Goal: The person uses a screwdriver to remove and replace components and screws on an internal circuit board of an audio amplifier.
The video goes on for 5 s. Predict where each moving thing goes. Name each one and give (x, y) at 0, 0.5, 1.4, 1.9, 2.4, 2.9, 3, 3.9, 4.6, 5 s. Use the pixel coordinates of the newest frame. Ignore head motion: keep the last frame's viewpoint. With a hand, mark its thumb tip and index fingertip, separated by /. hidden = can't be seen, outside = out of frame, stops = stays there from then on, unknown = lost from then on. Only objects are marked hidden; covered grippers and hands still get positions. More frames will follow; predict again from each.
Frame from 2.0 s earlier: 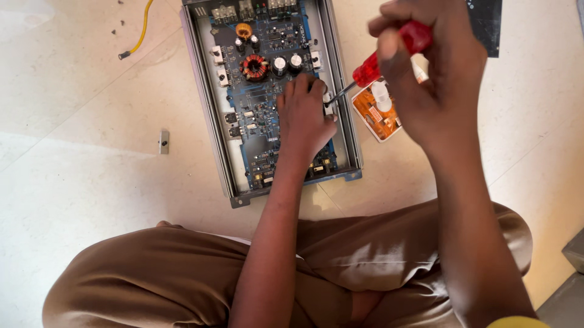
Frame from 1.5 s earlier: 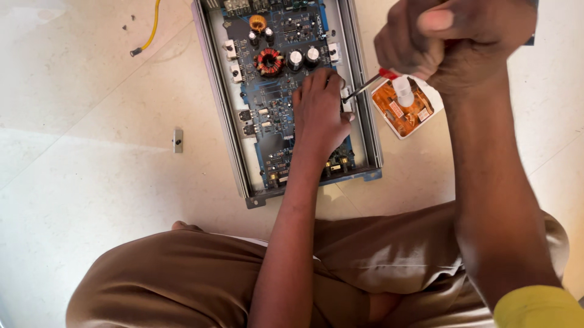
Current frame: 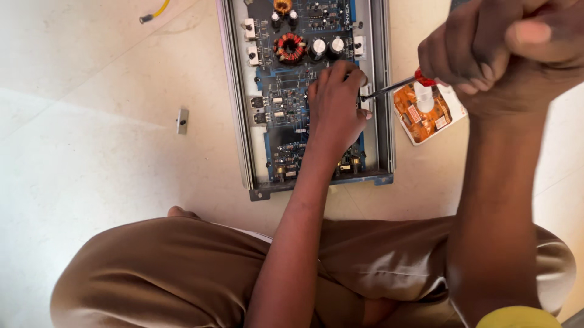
red-handled screwdriver: (423, 77) (425, 85) (423, 95) (421, 93) (463, 49) (496, 45) (510, 41) (472, 39) (446, 55) (442, 56)
small metal clamp bar with screw: (182, 121) (182, 121) (182, 121) (193, 104) (204, 87) (215, 68) (253, 80) (321, 64) (308, 60) (312, 68)
left hand: (364, 118)/(362, 84) (365, 118)/(361, 85) (362, 121)/(361, 88) (248, 59)/(243, 43) (192, 115)/(182, 95) (211, 80)/(209, 69) (251, 82)/(245, 70) (327, 74)/(316, 59) (320, 72)/(306, 52) (323, 85)/(311, 40)
right hand: (523, 38)/(497, 74) (529, 23)/(483, 82) (522, 35)/(477, 90) (515, 43)/(472, 78) (556, 5)/(519, 35) outside outside outside/(579, 34) outside/(550, 58) outside/(542, 58)

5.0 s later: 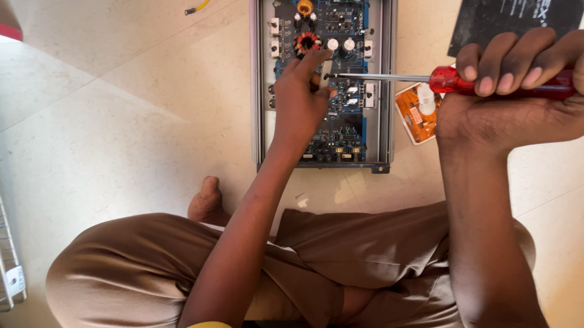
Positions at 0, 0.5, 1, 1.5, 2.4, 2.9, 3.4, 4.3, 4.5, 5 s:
red-handled screwdriver: (443, 79) (439, 81) (421, 86) (338, 89) (344, 86) (314, 73) (283, 46) (284, 43) (287, 41) (291, 40)
small metal clamp bar with screw: (325, 75) (325, 80) (277, 119) (261, 108) (257, 106) (264, 111) (276, 101) (275, 90) (279, 86) (287, 91)
left hand: (333, 91)/(328, 50) (328, 97)/(327, 62) (305, 107)/(305, 74) (291, 116)/(288, 88) (288, 110)/(286, 88) (287, 123)/(286, 88) (280, 115)/(282, 80) (275, 107)/(280, 92) (277, 108)/(282, 93) (279, 109)/(283, 97)
right hand: outside/(527, 92) outside/(525, 97) (538, 43)/(480, 93) (417, 48)/(393, 89) (424, 45)/(402, 87) (367, 5)/(348, 41) (251, 53)/outside (276, 52)/outside (277, 53)/outside (287, 60)/(287, 4)

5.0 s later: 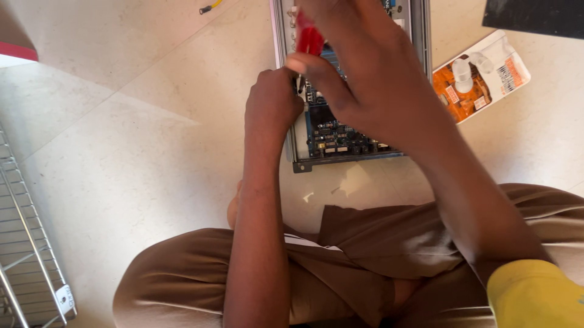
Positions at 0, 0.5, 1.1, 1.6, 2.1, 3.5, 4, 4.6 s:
red-handled screwdriver: (308, 44) (304, 51) (304, 42) (299, 50) (309, 52) (301, 52) stops
left hand: (289, 99)/(292, 85) (287, 101)/(291, 84) (289, 100)/(293, 82) (290, 101)/(296, 77) (289, 99)/(292, 84) (290, 99)/(295, 80) (306, 82)/(306, 74) (320, 71)/(315, 53)
right hand: (304, 65)/(302, 4) (301, 62)/outside (292, 55)/outside (293, 69)/(296, 19) (310, 61)/(307, 19) (289, 79)/outside (285, 80)/outside (295, 83)/outside

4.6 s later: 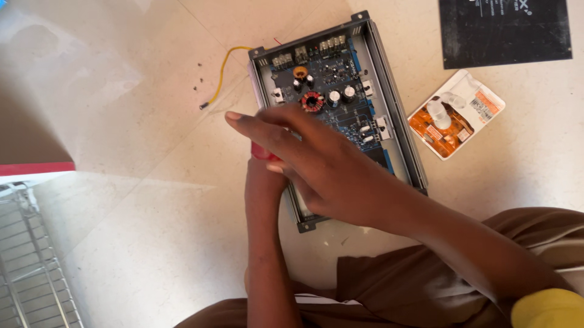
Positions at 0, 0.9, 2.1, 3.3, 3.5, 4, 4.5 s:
red-handled screwdriver: (265, 150) (275, 138) (272, 145) (256, 147) (248, 151) (282, 152) (293, 147)
left hand: (302, 141)/(297, 126) (297, 141)/(294, 130) (292, 152)/(292, 147) (303, 141)/(301, 137) (305, 142)/(302, 137) (303, 149)/(297, 135) (304, 164)/(300, 137)
right hand: (270, 167)/(230, 123) (277, 170)/(236, 140) (259, 157)/(231, 110) (253, 105)/(269, 135) (235, 131)/(270, 146) (282, 103)/(296, 130) (303, 90)/(297, 127)

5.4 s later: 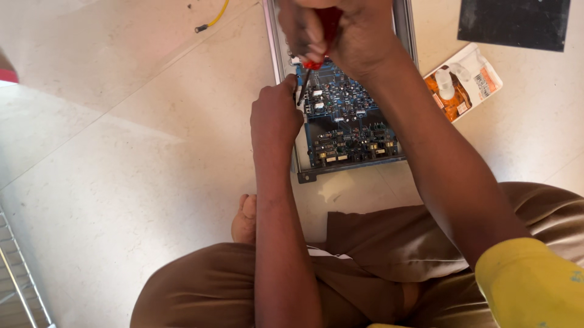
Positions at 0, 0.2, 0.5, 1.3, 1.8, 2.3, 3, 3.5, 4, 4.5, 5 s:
red-handled screwdriver: (314, 60) (316, 62) (319, 59) (303, 61) (310, 72) (321, 58) (515, 18) (470, 40) (471, 41) (477, 39) (476, 45)
small metal clamp bar with screw: (299, 100) (298, 101) (298, 103) (297, 99) (295, 98) hidden hidden (294, 131) stops
left hand: (288, 111)/(295, 82) (297, 118)/(297, 82) (297, 111)/(294, 88) (300, 113)/(294, 85) (302, 113)/(294, 84) (298, 115)/(294, 86) (344, 79)/(338, 76) (379, 48)/(374, 48) (376, 50)/(374, 42) (377, 52)/(378, 45) (371, 59)/(376, 47)
right hand: outside/(326, 42) (325, 1)/(334, 50) outside/(329, 47) outside/(305, 44) (326, 7)/(337, 55) (310, 12)/(305, 67) outside/(570, 1) outside/(529, 47) outside/(536, 46) outside/(544, 43) (575, 23)/(543, 47)

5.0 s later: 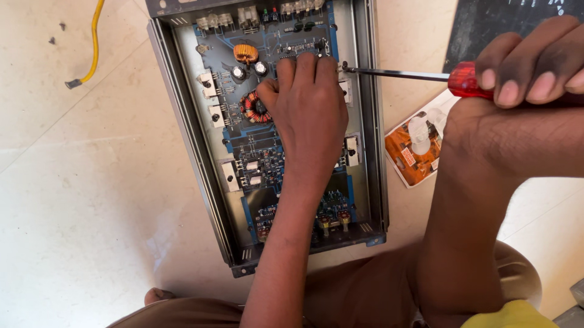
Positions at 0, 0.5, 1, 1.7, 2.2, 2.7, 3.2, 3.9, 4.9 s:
red-handled screwdriver: (464, 79) (461, 80) (417, 54) (454, 36) (431, 35) (423, 54) (433, 51) (449, 32) (444, 34)
right hand: outside/(557, 100) outside/(553, 97) outside/(504, 86) outside outside outside/(479, 7) (518, 53)/(492, 59) (523, 51)/(508, 62) (506, 59)/(526, 72)

